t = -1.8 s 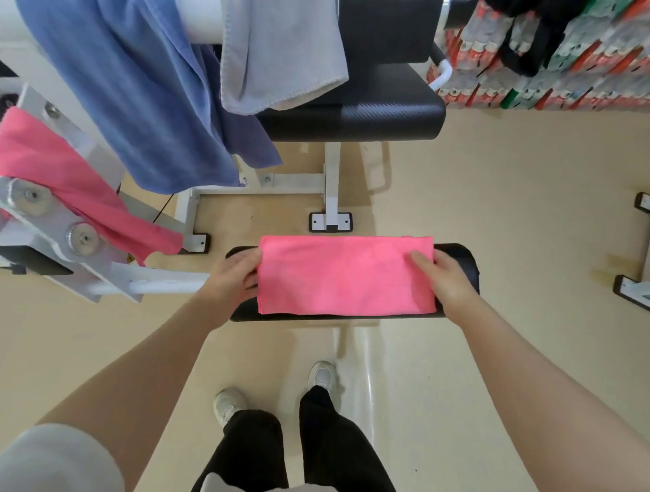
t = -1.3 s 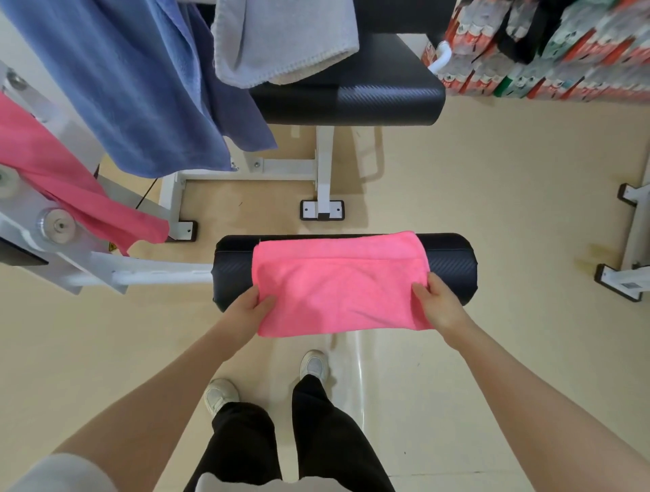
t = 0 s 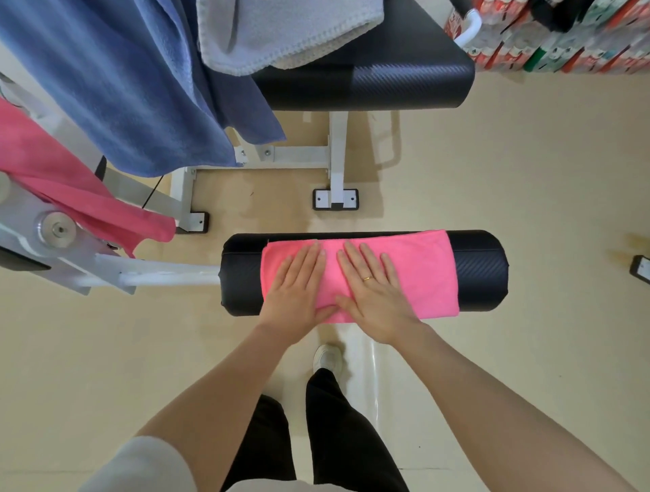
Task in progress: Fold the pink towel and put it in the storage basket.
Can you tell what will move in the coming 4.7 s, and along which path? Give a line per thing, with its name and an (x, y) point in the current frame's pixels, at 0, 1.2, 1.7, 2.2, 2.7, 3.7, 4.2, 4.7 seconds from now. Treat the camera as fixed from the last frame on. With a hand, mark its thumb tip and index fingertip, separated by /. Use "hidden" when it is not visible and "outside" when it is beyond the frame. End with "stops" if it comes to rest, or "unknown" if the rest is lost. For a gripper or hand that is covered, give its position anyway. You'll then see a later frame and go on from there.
pink towel: (357, 276) (365, 281) (323, 281) (307, 287) (314, 282) (283, 276) (276, 292) (286, 227)
left hand: (334, 304)/(313, 260) (363, 300)/(369, 233) (276, 275)/(288, 264) (278, 270)/(269, 278) (308, 303)/(306, 273) (278, 250)/(270, 222) (285, 264)/(282, 262) (253, 225)/(272, 249)
right hand: (334, 293)/(341, 249) (418, 280)/(419, 262) (295, 283)/(302, 242) (336, 292)/(337, 258) (337, 287)/(350, 249) (264, 307)/(277, 255) (290, 313)/(275, 300) (294, 227)/(325, 195)

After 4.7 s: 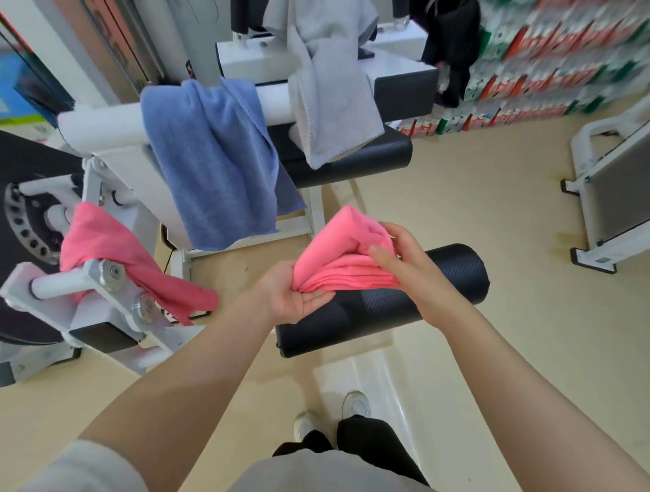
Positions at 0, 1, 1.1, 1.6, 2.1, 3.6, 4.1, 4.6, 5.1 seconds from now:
pink towel: (343, 254) (345, 237) (350, 233) (482, 218) (638, 135) outside outside outside outside
left hand: (311, 263)/(329, 276) (316, 237)/(318, 235) (322, 226)/(316, 225) (472, 197)/(467, 178) (630, 128)/(625, 118) outside outside outside outside
right hand: (364, 243)/(367, 226) (420, 288)/(433, 288) (436, 261)/(438, 261) (502, 250)/(491, 221) outside outside outside outside outside

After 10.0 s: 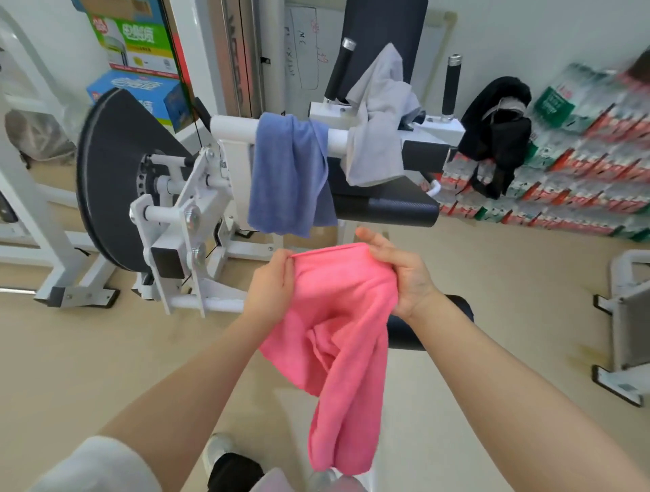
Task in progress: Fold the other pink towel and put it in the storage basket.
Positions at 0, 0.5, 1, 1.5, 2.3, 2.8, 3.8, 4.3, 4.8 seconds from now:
pink towel: (340, 340) (371, 325) (379, 333) (366, 301) (392, 346) (381, 335) (366, 319) (360, 305) (351, 255)
left hand: (288, 258)/(292, 261) (353, 273)/(362, 260) (396, 274)/(407, 278) (315, 221)/(310, 223) (411, 285)/(425, 282) (403, 290)/(418, 292) (333, 240)/(342, 249) (322, 232)/(332, 237) (314, 181)/(325, 186)
right hand: (359, 254)/(355, 235) (392, 291)/(378, 274) (410, 279)/(417, 284) (427, 314)/(434, 327) (412, 299)/(416, 287) (400, 299)/(414, 305) (453, 305)/(453, 316) (449, 276)/(443, 281) (442, 217)/(444, 224)

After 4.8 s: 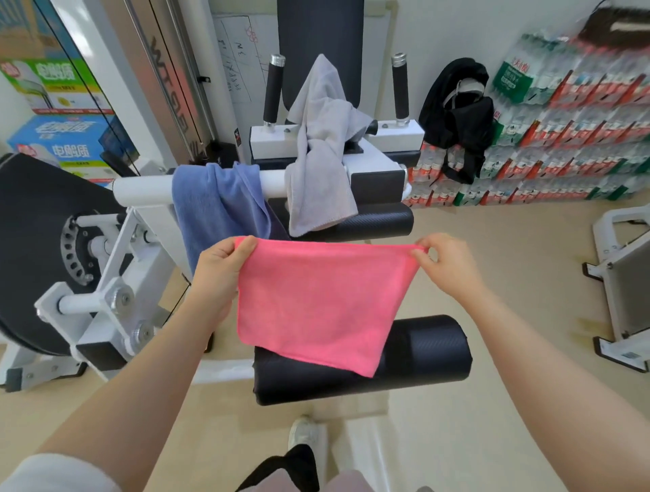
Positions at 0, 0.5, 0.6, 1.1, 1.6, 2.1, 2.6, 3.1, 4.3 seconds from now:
pink towel: (321, 299) (353, 321) (355, 347) (355, 377) (350, 359) (345, 350) (339, 347) (343, 348) (318, 345)
left hand: (253, 238)/(265, 245) (278, 315)/(285, 317) (282, 348)/(289, 349) (290, 419)/(291, 418) (291, 357)/(293, 363) (282, 320)/(283, 320) (276, 315)/(276, 317) (320, 366)/(301, 340) (293, 338)/(302, 337)
right hand: (412, 249)/(416, 255) (428, 321)/(422, 318) (432, 351)/(426, 352) (445, 415)/(436, 422) (415, 355)/(414, 355) (409, 317)/(407, 325) (398, 307)/(404, 311) (365, 342)/(376, 319) (312, 354)/(314, 317)

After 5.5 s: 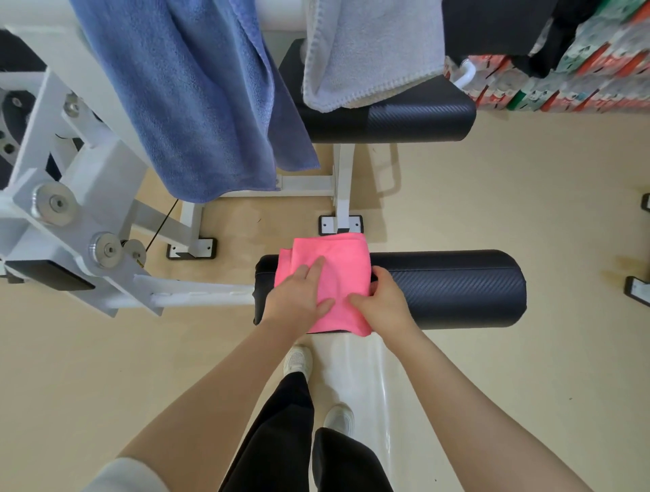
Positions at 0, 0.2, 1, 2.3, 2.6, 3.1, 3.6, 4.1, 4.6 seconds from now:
pink towel: (330, 281) (319, 279) (297, 281) outside outside outside outside outside outside
left hand: (331, 293)/(320, 251) (321, 297)/(319, 263) (297, 246)/(298, 239) outside outside outside outside outside outside
right hand: (350, 296)/(363, 268) (320, 297)/(330, 259) (282, 284)/(322, 260) outside outside outside outside outside outside

